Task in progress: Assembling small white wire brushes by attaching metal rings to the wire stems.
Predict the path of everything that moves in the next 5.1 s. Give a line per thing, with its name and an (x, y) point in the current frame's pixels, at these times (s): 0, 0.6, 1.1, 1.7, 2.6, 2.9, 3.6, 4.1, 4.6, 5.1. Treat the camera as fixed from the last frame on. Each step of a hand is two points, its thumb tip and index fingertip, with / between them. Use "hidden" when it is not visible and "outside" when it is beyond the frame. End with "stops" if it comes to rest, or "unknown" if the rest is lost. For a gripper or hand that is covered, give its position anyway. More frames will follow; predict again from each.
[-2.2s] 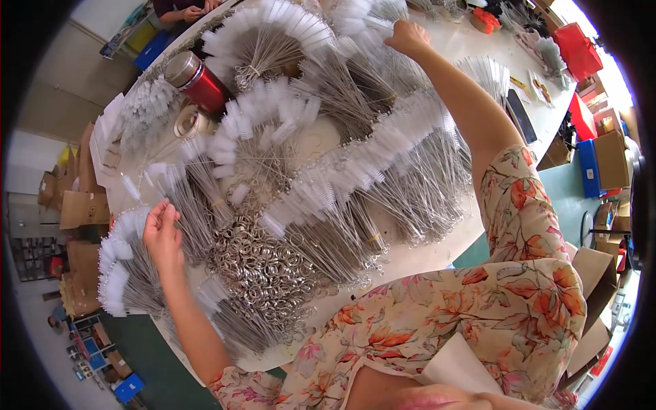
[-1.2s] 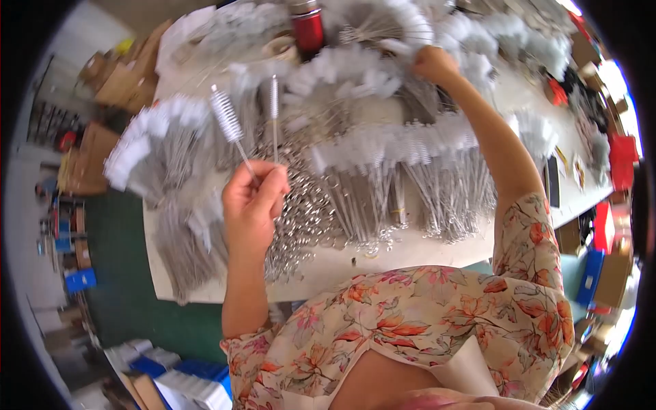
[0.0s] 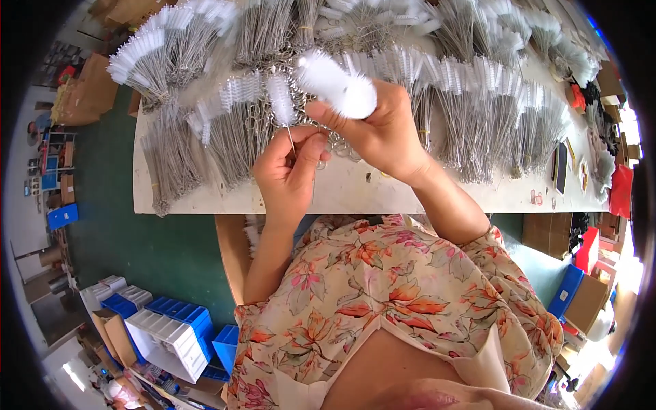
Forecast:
bunch of white wire brushes: (336, 90) (358, 57) (369, 66) (358, 150) (478, 178) (446, 175) (400, 142) (417, 129) (395, 144) (409, 137)
pair of white wire brushes: (287, 121) (296, 122) (320, 69) hidden hidden hidden hidden hidden hidden hidden
silver metal ring: hidden hidden hidden hidden hidden (332, 107) (321, 119) (311, 148) (317, 149) (315, 153)
left hand: (318, 138)/(321, 133) (310, 141)/(323, 135) (345, 103)/(346, 95) (350, 138)/(355, 125) (355, 119)/(344, 116) (338, 109)/(329, 110) (314, 112)/(319, 103) (305, 147)/(310, 127) (309, 140)/(314, 117) (307, 149)/(310, 127)
right hand: (322, 116)/(320, 104) (337, 82)/(336, 95) (347, 76)/(329, 85) (370, 82)/(354, 80) (424, 184)/(427, 182) (390, 162)/(388, 159) (335, 142)/(331, 134) (347, 163)/(337, 156) (335, 176)/(329, 165) (343, 176)/(333, 163)

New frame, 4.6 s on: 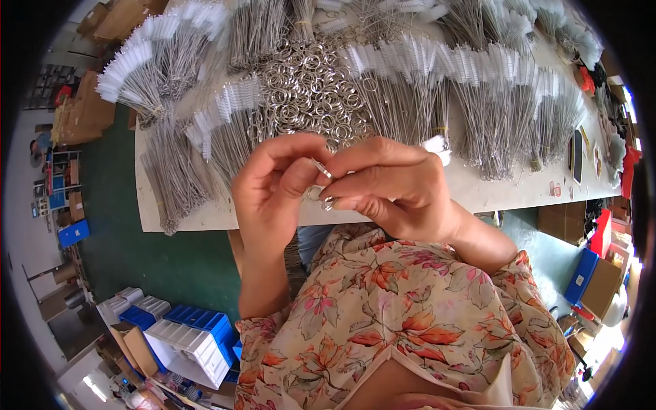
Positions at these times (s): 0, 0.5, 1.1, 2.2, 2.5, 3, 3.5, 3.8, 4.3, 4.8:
bunch of white wire brushes: (410, 159) (426, 148) (346, 161) (334, 174) (345, 170) (405, 184) (388, 191) stops
silver metal ring: (321, 168) (319, 173) (316, 162) (307, 168) (316, 168) (318, 189) (319, 205) stops
bunch of white wire brushes: hidden hidden hidden hidden hidden hidden hidden hidden (540, 96) (533, 118)
slim white wire brushes: hidden hidden hidden hidden hidden hidden hidden (165, 185) (213, 129) (201, 127)
left hand: (310, 162)/(313, 134) (308, 175)/(309, 147) (310, 170)/(297, 138) (300, 178)/(302, 143) (306, 177)/(304, 147) (180, 155)/(176, 160) (164, 166)/(168, 170) (162, 193)/(166, 188) (223, 138)/(219, 142) (207, 137)/(205, 142)
right hand: (343, 203)/(336, 192) (352, 199)/(340, 187) (342, 158)/(327, 160) (330, 158)/(322, 156) (335, 174)/(328, 172) (351, 206)/(338, 200) (421, 98)/(425, 96) (417, 95)/(424, 94) (544, 107)/(539, 106) (534, 140)/(532, 138)

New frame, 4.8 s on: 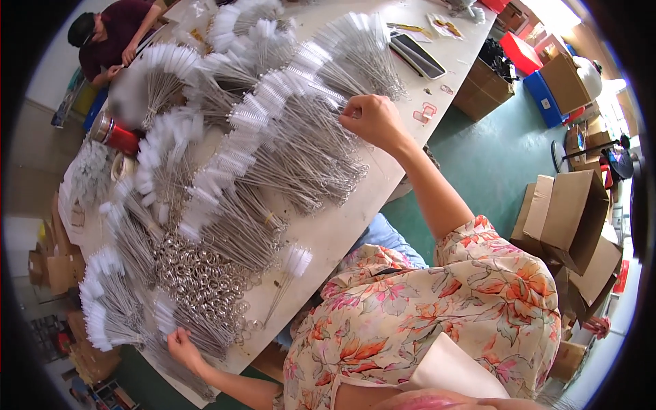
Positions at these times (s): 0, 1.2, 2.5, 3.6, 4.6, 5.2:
bunch of white wire brushes: (287, 280) (287, 280) hidden hidden (245, 342) (242, 341)
silver metal ring: (257, 325) (257, 325) hidden (229, 325) (195, 338) (191, 331)
bunch of white wire brushes: (330, 100) (214, 114) (259, 321) (244, 323) (207, 337) (206, 329)
slim white wire brushes: (170, 324) (163, 263) hidden hidden hidden hidden
left hand: (179, 327)/(181, 330) (202, 268)/(193, 247) (267, 331)/(246, 322) (231, 334)/(223, 324) (196, 347)/(177, 334) (188, 337)/(170, 331)
right hand: (349, 116)/(349, 113) (235, 157)/(211, 153) (261, 319)/(272, 319) (242, 325)/(249, 328) (200, 336)/(203, 332) (206, 330)/(210, 325)

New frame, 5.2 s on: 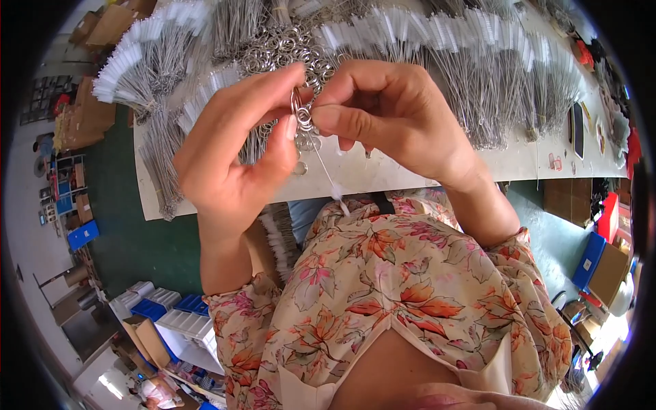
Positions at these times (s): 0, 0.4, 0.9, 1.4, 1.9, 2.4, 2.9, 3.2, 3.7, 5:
bunch of white wire brushes: (328, 176) (318, 140) (305, 162) (224, 262) (283, 234) hidden hidden hidden hidden hidden
silver metal ring: (297, 105) (304, 112) (283, 144) (210, 246) hidden hidden hidden hidden hidden hidden
bunch of white wire brushes: (318, 121) (319, 138) (299, 175) (217, 275) (279, 238) hidden hidden hidden hidden hidden
white wire brush: hidden hidden hidden hidden hidden hidden hidden hidden (153, 7) (178, 15)
left hand: (284, 107)/(277, 73) (280, 104)/(294, 99) (247, 147)/(266, 137) (190, 251)/(202, 244) (298, 205)/(298, 200) (310, 210)/(307, 204) (130, 138)/(143, 125) (166, 41)/(164, 37) (154, 22)/(155, 26) (175, 25)/(181, 22)
right hand: (323, 120)/(324, 121) (325, 118)/(323, 116) (303, 162)/(300, 155) (301, 193)/(302, 188) (317, 193)/(319, 189) (312, 199)/(313, 196) (352, 180)/(351, 176) (393, 166)/(392, 163) (357, 14)/(357, 13) (505, 7)/(512, 12)

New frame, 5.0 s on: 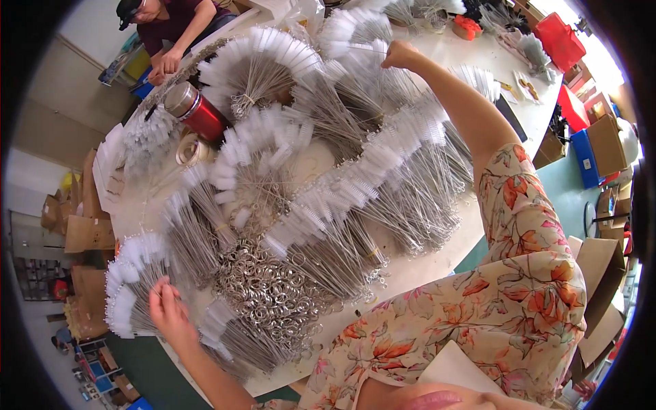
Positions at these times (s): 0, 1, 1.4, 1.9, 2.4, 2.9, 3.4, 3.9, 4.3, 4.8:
white wire brush: (159, 275) (247, 358) (240, 334) (251, 338) (247, 336) (290, 322) (295, 310) hidden hidden hidden
bunch of white wire brushes: (374, 49) (306, 88) (308, 71) (247, 195) (274, 280) (280, 283) (293, 298) (274, 320) (319, 341) (312, 354)
left hand: (163, 285)/(165, 278) (259, 371)/(266, 364) (255, 350)/(265, 337) (267, 355)/(288, 347) (269, 349)/(272, 328) (304, 340)/(304, 326) (303, 325)/(309, 316) (289, 319)/(284, 314) (308, 320)/(301, 325) (321, 370)/(287, 349)
right hand: (382, 65)/(391, 61) (319, 115)/(317, 98) (322, 90)/(325, 79) (255, 228)/(246, 229) (268, 299)/(265, 303) (273, 322)/(278, 308) (285, 316)/(280, 311) (285, 332)/(266, 312) (287, 300)/(278, 309) (307, 356)/(312, 356)

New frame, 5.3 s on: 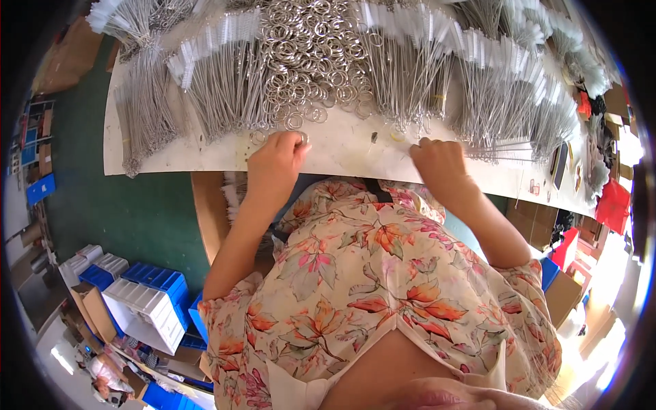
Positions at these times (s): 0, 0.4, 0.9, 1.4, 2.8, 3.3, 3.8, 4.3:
bunch of white wire brushes: (482, 152) (417, 140) (423, 138) (427, 132) (405, 152) (406, 149) (406, 152) (397, 154)
silver metal ring: (301, 138) (327, 90) (346, 100) (336, 120) (334, 136) (339, 164) (339, 161) (332, 161)
left hand: (305, 148)/(299, 137) (330, 85)/(329, 93) (341, 92)/(347, 73) (335, 113)/(343, 91) (296, 112)/(302, 94) (148, 98)/(142, 99) (203, 55)/(193, 65) (170, 53)/(175, 57)
right hand: (423, 158)/(423, 159) (379, 128)/(374, 125) (363, 127)/(361, 116) (357, 147)/(354, 136) (353, 141)/(350, 134) (366, 163)/(352, 155) (372, 155)/(362, 145) (422, 53)/(434, 58)

